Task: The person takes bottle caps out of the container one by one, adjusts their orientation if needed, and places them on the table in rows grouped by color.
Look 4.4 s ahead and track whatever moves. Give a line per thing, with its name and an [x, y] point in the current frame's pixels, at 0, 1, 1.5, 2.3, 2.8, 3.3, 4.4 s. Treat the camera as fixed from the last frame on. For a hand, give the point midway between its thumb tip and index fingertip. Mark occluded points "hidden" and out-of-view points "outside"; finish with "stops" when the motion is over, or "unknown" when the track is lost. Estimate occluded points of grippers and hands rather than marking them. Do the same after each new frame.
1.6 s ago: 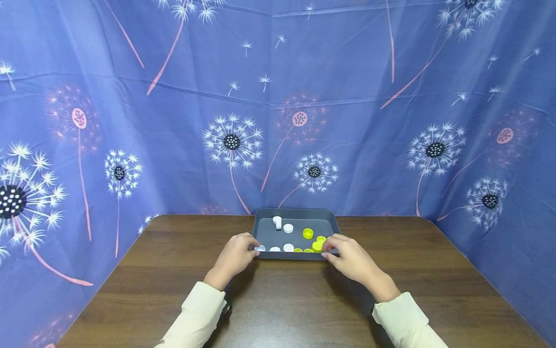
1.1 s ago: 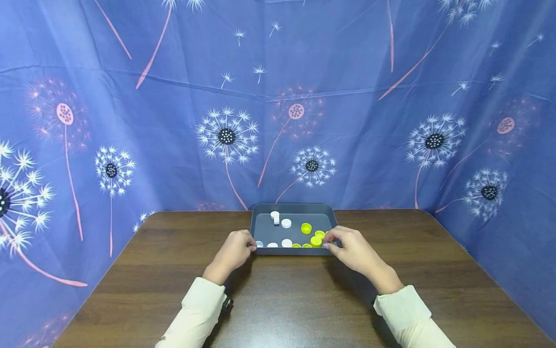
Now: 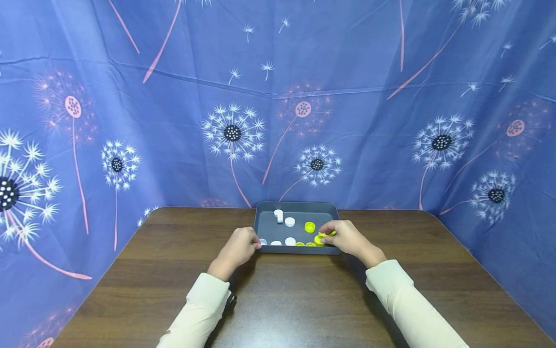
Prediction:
yellow bottle cap: [320, 240] [318, 239] [317, 239] [322, 237] [328, 240] [333, 251] [343, 277]
right hand: [326, 238] [323, 244] [322, 244] [328, 241] [333, 243] [340, 256] [350, 284]

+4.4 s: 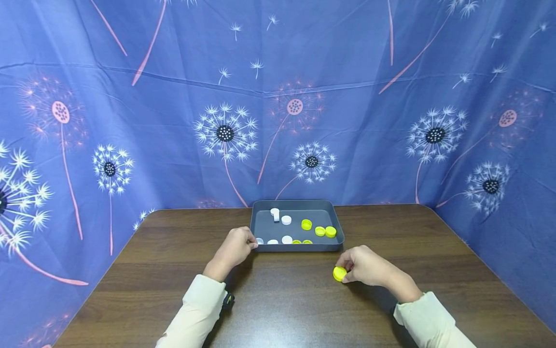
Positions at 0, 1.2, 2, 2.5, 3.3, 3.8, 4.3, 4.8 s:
right hand: [346, 280] [348, 271] [338, 232] [333, 231] [332, 237] stops

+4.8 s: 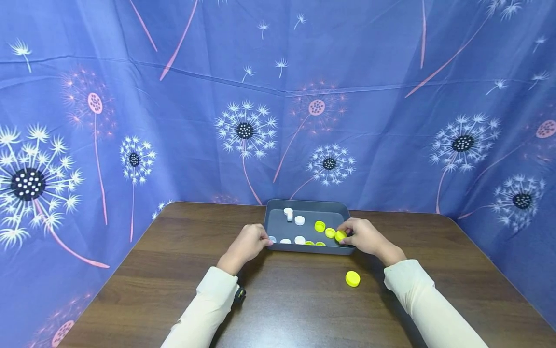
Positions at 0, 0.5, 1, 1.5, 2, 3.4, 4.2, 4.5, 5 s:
yellow bottle cap: [341, 236] [343, 233] [346, 237] [345, 257] [339, 267] [338, 276] stops
right hand: [345, 239] [347, 235] [351, 240] [349, 262] [343, 274] [343, 282] [343, 280] [347, 274] [354, 253]

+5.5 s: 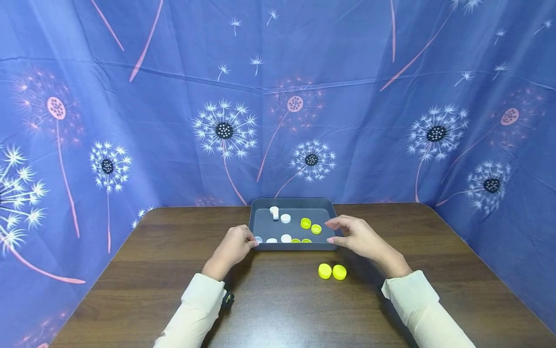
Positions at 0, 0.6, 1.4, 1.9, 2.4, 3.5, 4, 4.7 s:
yellow bottle cap with printed top: [316, 229] [316, 229] [315, 229] [315, 229] [317, 229] [323, 236] [329, 253] [341, 282]
right hand: [332, 234] [321, 224] [319, 231] [319, 232] [320, 230] [326, 239] [332, 257] [349, 289]

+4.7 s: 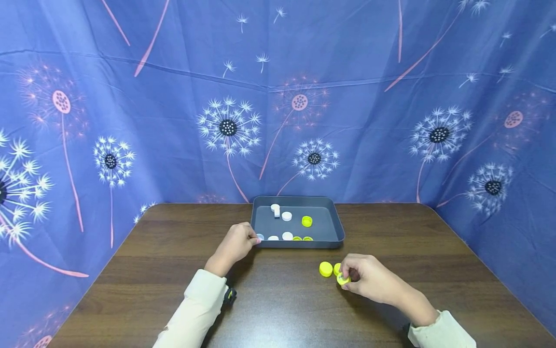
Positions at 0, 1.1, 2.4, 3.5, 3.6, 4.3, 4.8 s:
yellow bottle cap: [307, 221] [307, 221] [307, 221] [311, 226] [312, 227] [317, 228] [318, 230]
right hand: [351, 287] [350, 295] [311, 241] [311, 227] [313, 229] [320, 231] [324, 234]

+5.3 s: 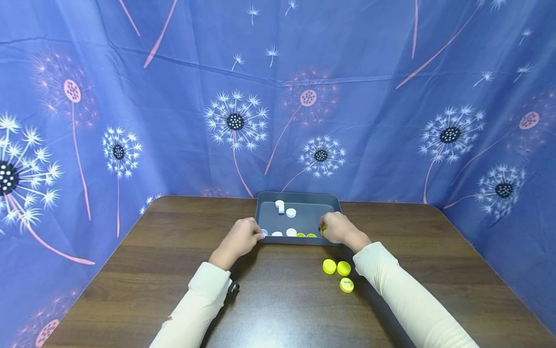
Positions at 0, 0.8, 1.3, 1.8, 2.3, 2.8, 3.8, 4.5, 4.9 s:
yellow bottle cap: [323, 228] [327, 223] [325, 240] [316, 255] [314, 265] stops
right hand: [327, 233] [329, 225] [326, 243] [319, 260] [320, 270] [321, 270] [316, 245] [318, 234] [314, 230]

